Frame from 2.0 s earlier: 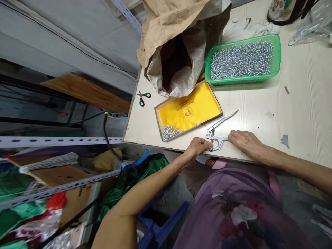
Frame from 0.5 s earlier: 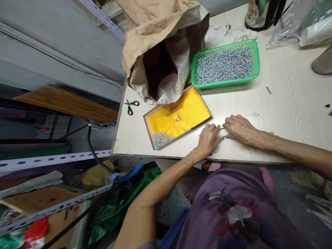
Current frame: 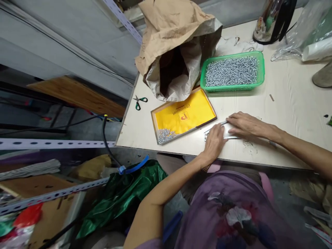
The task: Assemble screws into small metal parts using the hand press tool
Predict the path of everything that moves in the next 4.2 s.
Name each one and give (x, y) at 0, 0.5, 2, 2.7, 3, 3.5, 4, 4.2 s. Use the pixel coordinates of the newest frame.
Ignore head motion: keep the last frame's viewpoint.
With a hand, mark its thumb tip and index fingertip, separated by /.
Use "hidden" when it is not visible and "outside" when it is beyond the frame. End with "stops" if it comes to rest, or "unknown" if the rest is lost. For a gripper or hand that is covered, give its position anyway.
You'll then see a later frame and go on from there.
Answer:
silver hand press pliers: (222, 131) (215, 137) stops
left hand: (227, 137)/(226, 128) (241, 151)/(240, 142) (172, 124)/(173, 125) (176, 130)/(178, 131) (177, 132)/(177, 134) (177, 122)/(174, 123) (173, 125)/(172, 125) (181, 122)/(182, 124)
right hand: (227, 132)/(227, 125) (219, 128)/(218, 130) (176, 117)/(177, 119) (183, 115)/(183, 118) (182, 117)/(182, 120) (170, 120)/(173, 123) (178, 117)/(175, 115) (181, 120)/(177, 120)

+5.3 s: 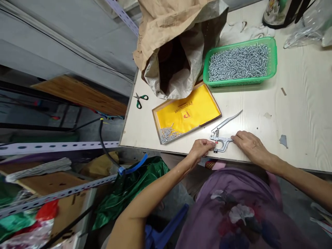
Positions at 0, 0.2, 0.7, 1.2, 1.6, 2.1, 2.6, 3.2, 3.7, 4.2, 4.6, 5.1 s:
silver hand press pliers: (223, 136) (222, 136) (223, 137) (223, 137) (223, 137) (223, 138) (234, 135) (227, 134) (228, 129) (225, 139) (229, 136) (228, 136)
small silver screw part: hidden hidden hidden hidden hidden hidden hidden hidden hidden hidden (194, 128) (220, 142)
left hand: (219, 143)/(215, 146) (219, 144)/(215, 147) (218, 147)/(216, 150) (216, 147)/(216, 149) (216, 147)/(216, 150) (215, 144)/(214, 147) (235, 138)/(235, 130) (247, 147)/(248, 135) (222, 151)/(224, 145) (172, 124)/(175, 129) (191, 128)/(191, 129) (221, 143)/(219, 146)
right hand: (239, 140)/(232, 143) (238, 140)/(233, 143) (233, 146)/(227, 125) (233, 142)/(229, 122) (236, 140)/(233, 125) (236, 141)/(235, 129) (241, 134)/(240, 130) (244, 119)/(243, 118) (218, 143)/(221, 147) (247, 63)/(241, 60) (240, 142)/(239, 142) (246, 142)/(243, 147)

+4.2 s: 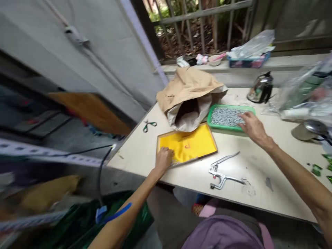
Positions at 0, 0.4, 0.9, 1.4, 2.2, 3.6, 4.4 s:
small silver screw part: hidden (194, 159) (216, 177) (215, 179) hidden hidden hidden
left hand: (174, 152)/(175, 157) (191, 158)/(191, 159) (217, 179)/(214, 181) (214, 181)/(214, 184) (228, 182)/(227, 171) (239, 203)/(238, 191) (172, 155)/(172, 160)
right hand: (240, 120)/(237, 117) (235, 180)/(233, 180) (240, 180)/(237, 186) (237, 180)/(235, 185) (233, 178)/(232, 168) (214, 176)/(217, 182) (236, 156)/(230, 155)

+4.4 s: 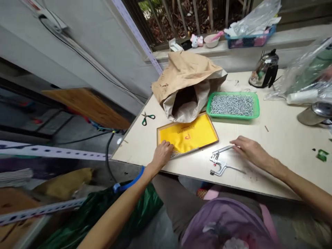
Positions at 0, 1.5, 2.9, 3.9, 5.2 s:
silver hand press pliers: (221, 160) (221, 162) (225, 154) (222, 159) (221, 158)
small silver screw part: hidden (214, 168) hidden (231, 113) hidden
left hand: (171, 148)/(172, 152) (214, 171)/(212, 173) (233, 165)/(233, 154) (171, 144)/(170, 147) (215, 165)/(213, 169)
right hand: (234, 145)/(229, 144) (228, 170)/(225, 147) (236, 153)/(234, 148) (229, 115)/(227, 114) (234, 165)/(232, 169)

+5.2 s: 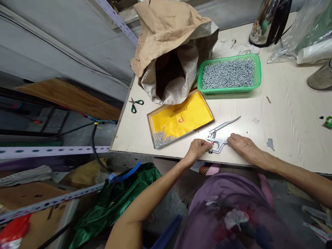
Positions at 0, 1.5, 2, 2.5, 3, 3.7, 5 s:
silver hand press pliers: (219, 137) (228, 139) (228, 137) (216, 140) stops
left hand: (213, 145)/(211, 149) (228, 145)/(230, 131) (229, 140)/(229, 132) (241, 160)/(242, 149) (160, 127)/(164, 127) (165, 125)/(167, 127) (211, 146)/(208, 149)
right hand: (232, 143)/(230, 147) (234, 143)/(232, 132) (233, 139)/(232, 133) (221, 132)/(220, 134) (207, 120)/(206, 123) (226, 119)/(226, 121) (232, 145)/(232, 148)

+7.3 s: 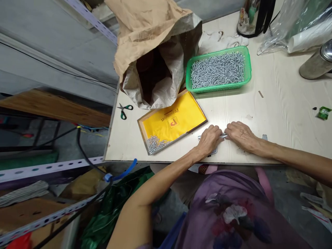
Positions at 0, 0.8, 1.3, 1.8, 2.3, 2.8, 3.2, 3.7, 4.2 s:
silver hand press pliers: (220, 138) (207, 140) (202, 144) (208, 141) (210, 137) (210, 137) (210, 139) (209, 139) (217, 137)
left hand: (223, 139)/(219, 137) (234, 155)/(234, 145) (161, 138)/(163, 139) (163, 134)/(165, 136) (204, 144)/(203, 148) (204, 146)/(202, 150) (205, 148)/(204, 151) (205, 148)/(204, 151) (220, 144)/(221, 130)
right hand: (227, 134)/(228, 136) (214, 124)/(213, 126) (190, 125)/(189, 126) (214, 128)/(216, 130) (221, 143)/(221, 144) (224, 142)/(221, 144) (222, 144)/(220, 143) (220, 142)/(215, 126) (221, 141)/(215, 126)

